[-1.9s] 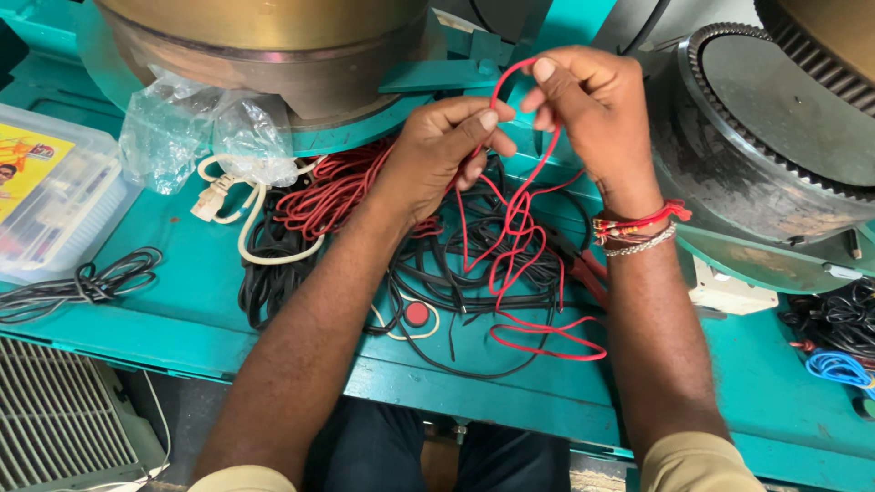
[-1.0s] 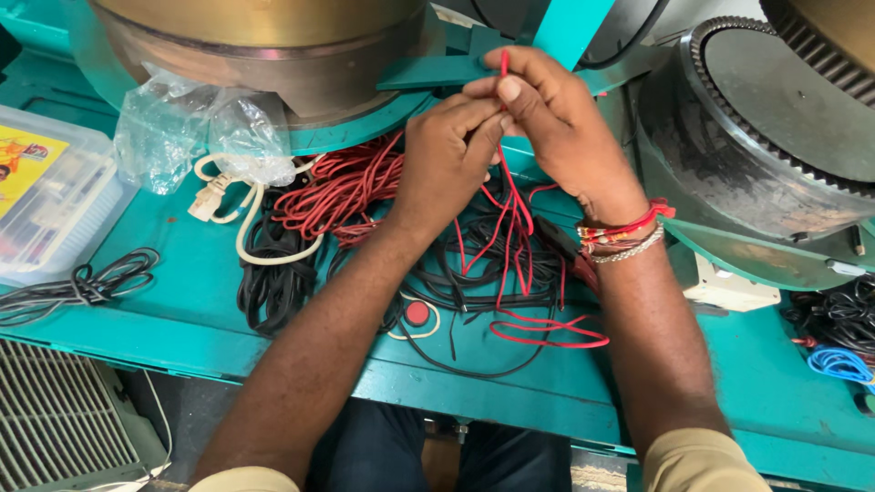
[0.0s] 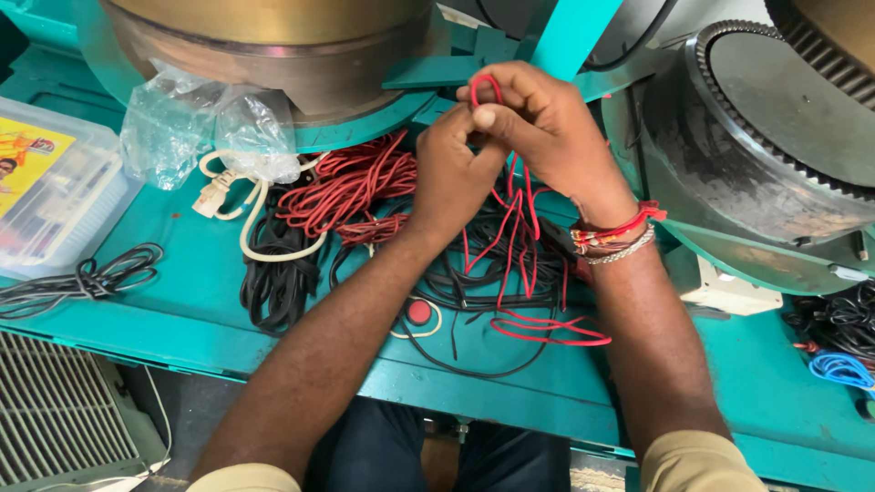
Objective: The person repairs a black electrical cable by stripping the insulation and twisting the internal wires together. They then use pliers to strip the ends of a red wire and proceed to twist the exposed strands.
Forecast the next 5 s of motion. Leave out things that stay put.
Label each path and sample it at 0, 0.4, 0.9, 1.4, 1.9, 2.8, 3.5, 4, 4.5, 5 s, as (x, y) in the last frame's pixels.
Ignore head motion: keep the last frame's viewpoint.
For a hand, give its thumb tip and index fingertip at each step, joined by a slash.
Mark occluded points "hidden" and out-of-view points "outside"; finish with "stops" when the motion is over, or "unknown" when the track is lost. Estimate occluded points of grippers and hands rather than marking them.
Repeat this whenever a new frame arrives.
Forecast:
long loose red wire: (518, 212) (518, 215) (503, 215) (497, 215) (509, 208) (513, 193) (520, 197) (515, 187) (490, 193) (494, 196)
left hand: (505, 124)/(499, 119) (509, 124)/(497, 115) (476, 100)/(482, 93) (439, 83)/(440, 68) (440, 94)/(449, 98) (394, 66)/(413, 58) (490, 137)/(507, 113) (473, 111)/(494, 115) (484, 118)/(509, 116) (486, 115)/(496, 120)
right hand: (484, 108)/(475, 85) (507, 77)/(482, 91) (513, 79)/(473, 81) (465, 166)/(443, 129) (473, 166)/(474, 159) (514, 141)/(510, 140) (547, 124)/(549, 117) (571, 86)/(520, 65) (532, 82)/(505, 56) (531, 90)/(487, 58)

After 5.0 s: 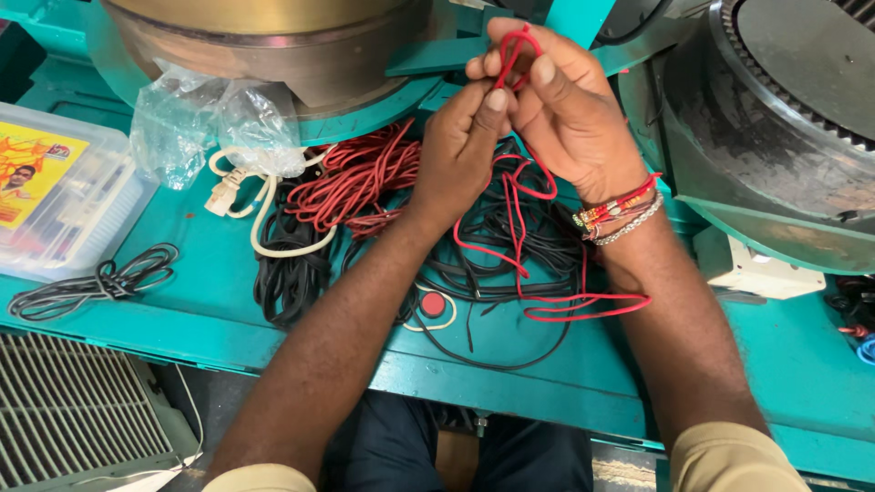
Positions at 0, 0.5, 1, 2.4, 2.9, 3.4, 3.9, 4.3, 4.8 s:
long loose red wire: (514, 180) (515, 179) (522, 185) (531, 201) (514, 164) (499, 164) (491, 147) (486, 146) (477, 180)
left hand: (502, 95)/(513, 101) (516, 115)/(504, 86) (515, 115)/(511, 89) (497, 107)/(509, 66) (434, 50)/(443, 36) (343, 16)/(351, 1) (383, 25)/(388, 14) (341, 21)/(349, 5) (312, 30)/(323, 10)
right hand: (549, 65)/(501, 34) (557, 46)/(506, 17) (565, 69)/(532, 37) (524, 99)/(511, 81) (502, 156)/(477, 94) (545, 131)/(515, 100) (485, 139)/(488, 37) (476, 123)/(482, 85) (438, 170)/(442, 136)

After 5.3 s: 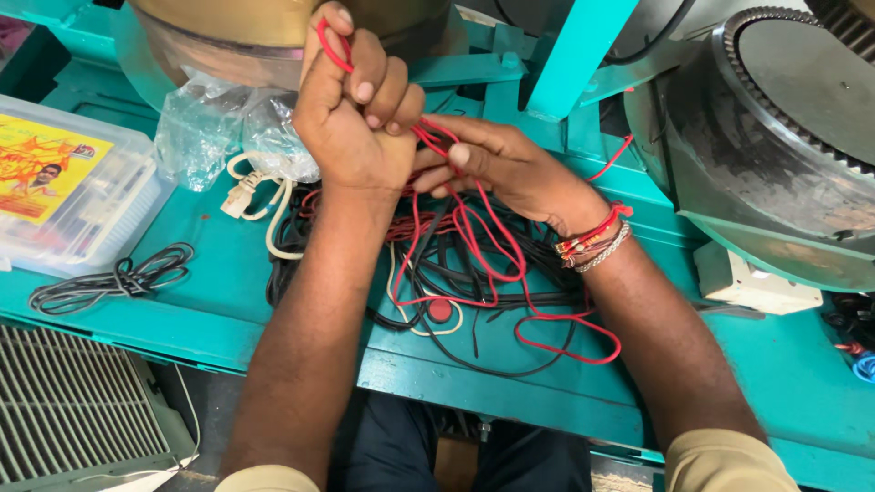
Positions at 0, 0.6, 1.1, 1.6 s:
long loose red wire: (465, 208) (453, 216) (448, 219) (443, 220)
left hand: (319, 27)/(341, 38) (292, 19)/(305, 25) (369, 27)/(397, 35) (335, 35)/(350, 36)
right hand: (455, 149)/(418, 117) (454, 167)/(424, 139) (464, 182)/(432, 153) (445, 181)/(402, 152)

